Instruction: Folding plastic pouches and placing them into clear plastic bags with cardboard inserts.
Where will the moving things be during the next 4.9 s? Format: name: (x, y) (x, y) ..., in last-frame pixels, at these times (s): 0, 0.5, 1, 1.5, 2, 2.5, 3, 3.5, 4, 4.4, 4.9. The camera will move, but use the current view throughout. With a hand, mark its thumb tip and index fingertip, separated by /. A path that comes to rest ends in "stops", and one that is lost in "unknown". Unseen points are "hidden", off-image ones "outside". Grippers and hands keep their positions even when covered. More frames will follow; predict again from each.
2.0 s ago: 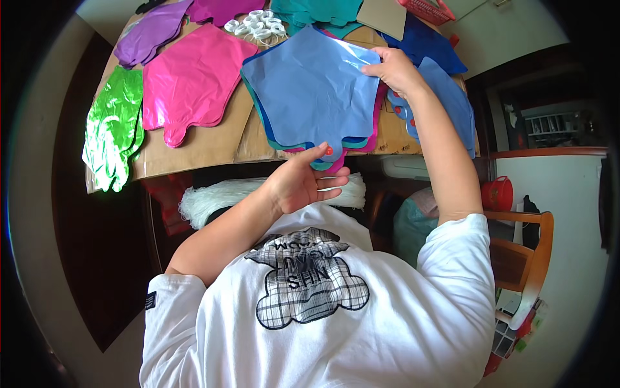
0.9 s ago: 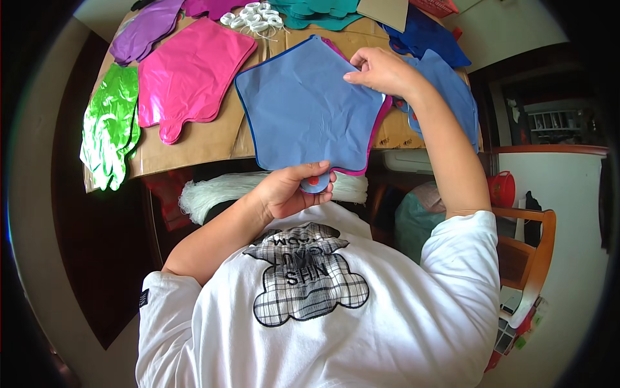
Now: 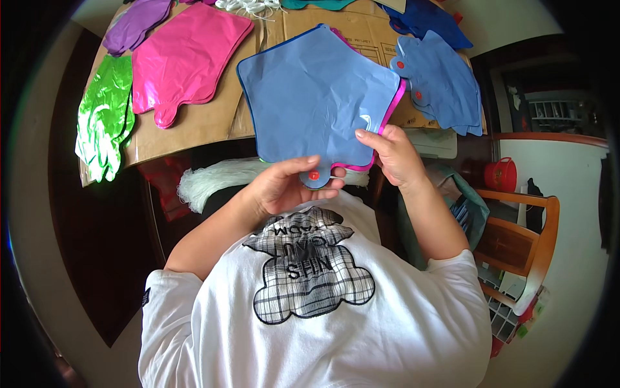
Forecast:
blue and pink foil balloon bundle: (318, 101) (324, 102) (319, 99) (327, 98) (327, 94) (323, 94) (324, 93) (324, 89) stops
left hand: (316, 155)/(337, 162) (329, 164)/(332, 172) (341, 159)/(348, 168) (343, 157)/(347, 165) (339, 154)/(344, 162) (335, 148)/(344, 157) (336, 150)/(346, 155) (337, 142)/(332, 154) (338, 140)/(346, 146) stops
right hand: (359, 132)/(350, 129) (381, 62)/(372, 58) (314, 25)/(323, 26) (322, 25)/(325, 25) (333, 31)/(322, 29) (334, 25)/(318, 28) (331, 25)/(316, 25) (330, 23)/(314, 24) (331, 20)/(317, 22) stops

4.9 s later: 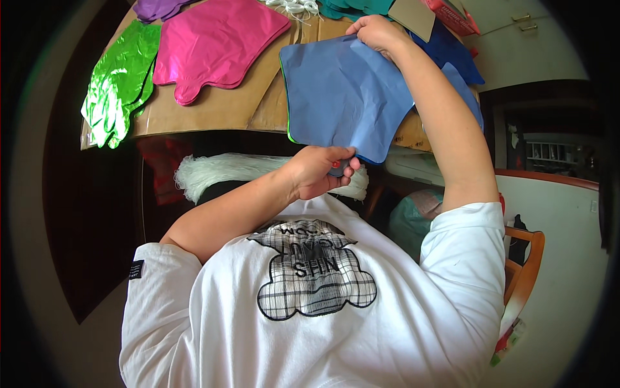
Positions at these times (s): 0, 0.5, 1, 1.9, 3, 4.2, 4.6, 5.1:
blue and pink foil balloon bundle: (345, 97) (344, 94) (341, 101) (344, 94) (353, 94) (351, 96) (352, 97) (358, 100)
left hand: (352, 148)/(355, 156) (349, 143)/(353, 152) (351, 144)/(354, 152) (351, 144)/(353, 155) (351, 143)/(351, 153) (315, 103)/(327, 66) (312, 118)/(335, 65) (311, 121)/(335, 65)
right hand: (361, 37)/(348, 33) (356, 33)/(346, 28) (323, 76)/(300, 65) (304, 55)/(296, 54) (349, 76)/(343, 71) (347, 80)/(347, 75) (357, 83)/(354, 75) (387, 140)/(367, 157)

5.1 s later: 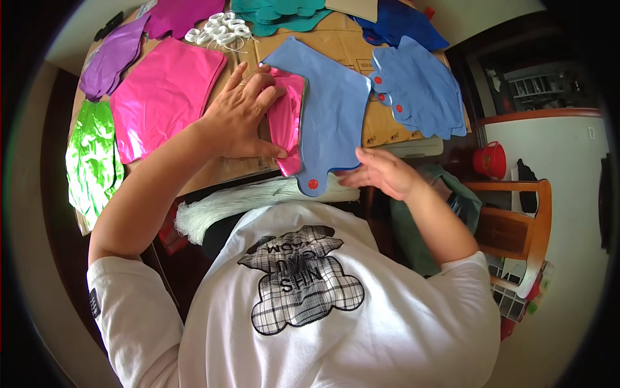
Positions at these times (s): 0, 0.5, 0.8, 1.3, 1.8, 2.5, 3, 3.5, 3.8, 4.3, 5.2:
blue and pink foil balloon bundle: (318, 114) (315, 109) (317, 108) (309, 111) (301, 112) (301, 110) (299, 107) (302, 109) (300, 109) (303, 111) (301, 99)
left hand: (278, 151)/(284, 86) (280, 150)/(280, 83) (290, 148)/(282, 83) (288, 146)/(279, 76) (290, 145)/(279, 68) (290, 145)/(280, 76) (289, 149)/(284, 80) (288, 134)/(281, 84) (287, 143)/(283, 82) (290, 159)/(280, 82) (266, 89)/(255, 65)
right hand: (358, 148)/(345, 166) (352, 70)/(351, 77) (359, 76)/(365, 84) (313, 78)/(320, 76) (294, 104)/(294, 96) (294, 110)/(287, 99) (298, 104)/(292, 88) (294, 116)/(296, 70) (297, 147)/(310, 92) (360, 101)/(351, 94) (311, 86)/(307, 86)

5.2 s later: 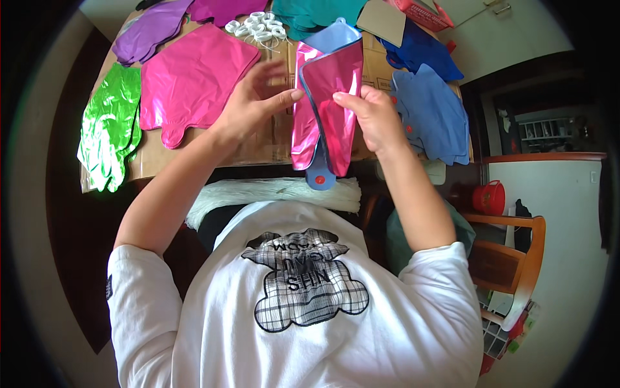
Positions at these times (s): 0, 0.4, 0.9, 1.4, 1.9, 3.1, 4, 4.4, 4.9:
blue and pink foil balloon bundle: (325, 103) (333, 102) (338, 117) (337, 144) (339, 144) (322, 131) (343, 146) (342, 149) (336, 146)
left hand: (298, 86)/(290, 65) (322, 97)/(329, 90) (317, 107)/(330, 104) (310, 105)/(334, 101) (334, 140)/(338, 138) (317, 133)/(326, 127) (290, 111)/(314, 111) (304, 110)/(322, 106) (297, 100)/(315, 99)
right hand: (336, 93)/(332, 93) (349, 96)/(342, 97) (359, 123)/(347, 131) (373, 124)/(363, 113) (385, 120)/(369, 128) (349, 114)/(347, 131) (369, 103)/(356, 117) (366, 106)/(355, 122) (363, 106)/(356, 123)

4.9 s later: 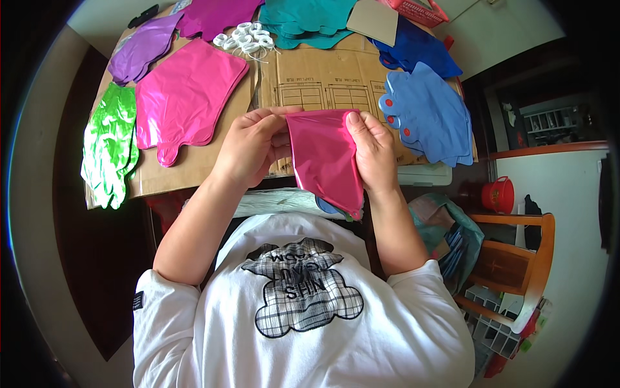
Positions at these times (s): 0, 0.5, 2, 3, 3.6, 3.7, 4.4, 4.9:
blue and pink foil balloon bundle: (325, 157) (316, 142) (335, 180) (340, 129) (309, 164) (304, 173) (347, 138) (427, 80)
left hand: (283, 113)/(301, 110) (295, 135)/(306, 131) (291, 142)/(316, 138) (285, 136)/(309, 139) (299, 171)/(311, 171) (299, 173)/(311, 172) (324, 153)/(337, 150) (363, 51)/(368, 37)
right hand: (352, 113)/(346, 131) (374, 124)/(378, 95) (372, 151)/(358, 139) (352, 149)/(348, 147) (308, 196)/(294, 151) (301, 198)/(282, 155) (362, 155)/(349, 142) (434, 96)/(433, 93)

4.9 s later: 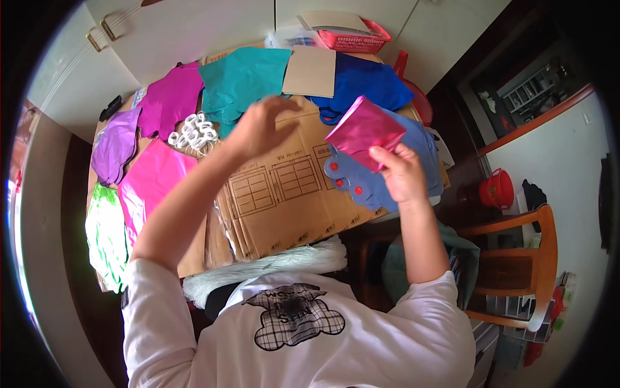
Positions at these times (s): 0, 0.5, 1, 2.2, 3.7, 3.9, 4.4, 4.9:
blue and pink foil balloon bundle: (365, 133) (398, 134) (396, 145) (275, 244) (268, 239) (270, 238) (272, 239) (265, 262)
cardboard insert with blue barcode flap: (310, 72) (311, 69) (313, 62) (268, 230) (267, 225) (269, 224) (271, 230) (266, 234)
left hand: (295, 123)/(298, 103) (292, 92)/(293, 91) (298, 78)/(296, 79) (279, 273)/(281, 260) (268, 257)/(280, 254) (271, 258)/(280, 252) (269, 260)/(281, 258) (257, 276)/(265, 265)
right hand: (376, 149)/(375, 145) (406, 147)/(404, 137) (404, 159)/(401, 146) (286, 251)/(285, 249) (269, 273)/(239, 239) (275, 270)/(239, 242) (239, 164)/(241, 158) (215, 129)/(225, 124)

